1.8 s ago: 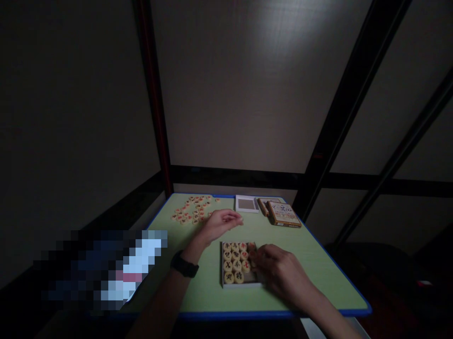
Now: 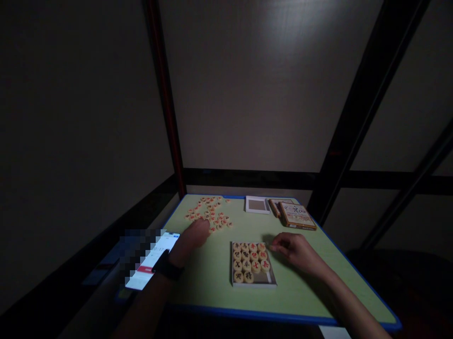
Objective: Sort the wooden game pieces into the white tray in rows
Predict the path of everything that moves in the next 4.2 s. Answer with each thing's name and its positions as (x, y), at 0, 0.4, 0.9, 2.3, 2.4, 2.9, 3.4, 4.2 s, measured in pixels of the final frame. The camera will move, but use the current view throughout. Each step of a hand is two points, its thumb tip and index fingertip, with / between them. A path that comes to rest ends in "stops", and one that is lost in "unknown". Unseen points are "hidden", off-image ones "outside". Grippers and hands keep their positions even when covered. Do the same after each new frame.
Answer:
left hand: (206, 231)/(208, 232) (213, 229)/(214, 229) (212, 227)/(215, 228) (214, 233)/(214, 232) (214, 233)/(215, 232) (211, 233)/(220, 228) (215, 232)/(221, 226) (213, 232)/(216, 226)
right hand: (272, 246)/(272, 249) (273, 245)/(272, 251) (273, 246)/(272, 253) (272, 247)/(271, 254) (272, 247)/(271, 254) (272, 247)/(271, 254) (268, 235)/(267, 241) (226, 222)/(224, 222)

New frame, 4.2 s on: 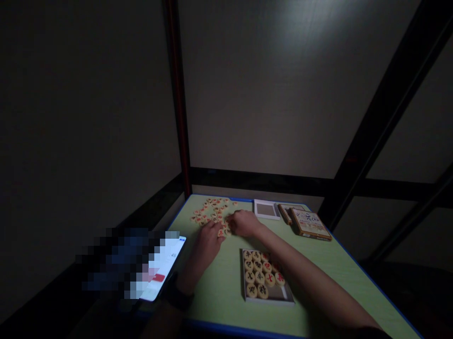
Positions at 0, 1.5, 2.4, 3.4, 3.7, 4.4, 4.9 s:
round wooden game piece: (221, 233) hidden (274, 289) (272, 292) stops
right hand: (234, 226)/(231, 226) (254, 239)/(247, 229) (279, 299)/(265, 290) (269, 309)/(267, 286) (271, 311)/(266, 286) (247, 222)/(237, 221) (229, 217)/(225, 218)

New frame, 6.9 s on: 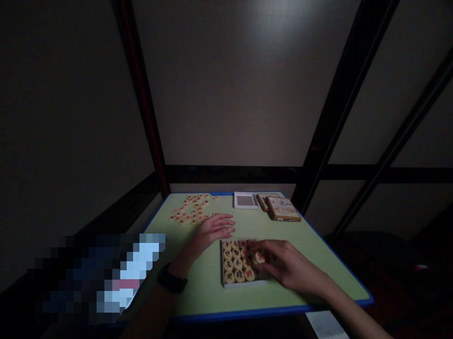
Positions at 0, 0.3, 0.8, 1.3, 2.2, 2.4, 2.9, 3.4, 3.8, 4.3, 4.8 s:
printed game box lid: (284, 209) (284, 209) (284, 209) (284, 209) (285, 210) (283, 209) (249, 241) (248, 256) (249, 262) (251, 254) (280, 229)
round wooden game piece: (260, 257) (261, 273) (263, 273) (263, 273) (263, 273) (263, 273) hidden hidden hidden hidden hidden
left hand: (232, 230)/(232, 219) (229, 227)/(229, 218) (229, 226)/(227, 222) (228, 277)/(236, 247) (237, 250)/(236, 241) (231, 227)/(233, 226) (223, 228)/(225, 221) (232, 238)/(232, 249) (241, 288)/(237, 250) (241, 273)/(235, 236) (272, 254)/(269, 229)
right hand: (259, 262)/(250, 253) (263, 278)/(255, 270) (257, 287)/(254, 269) (260, 287)/(259, 270) (270, 215)/(275, 203) (274, 211)/(279, 200) (238, 246)/(238, 234) (230, 281)/(237, 257) (265, 261)/(260, 256) (265, 248)/(260, 237) (290, 227)/(286, 225)

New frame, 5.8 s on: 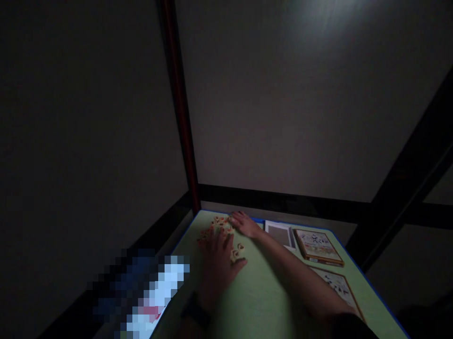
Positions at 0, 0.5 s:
left hand: (244, 263)/(234, 237) (231, 245)/(220, 229)

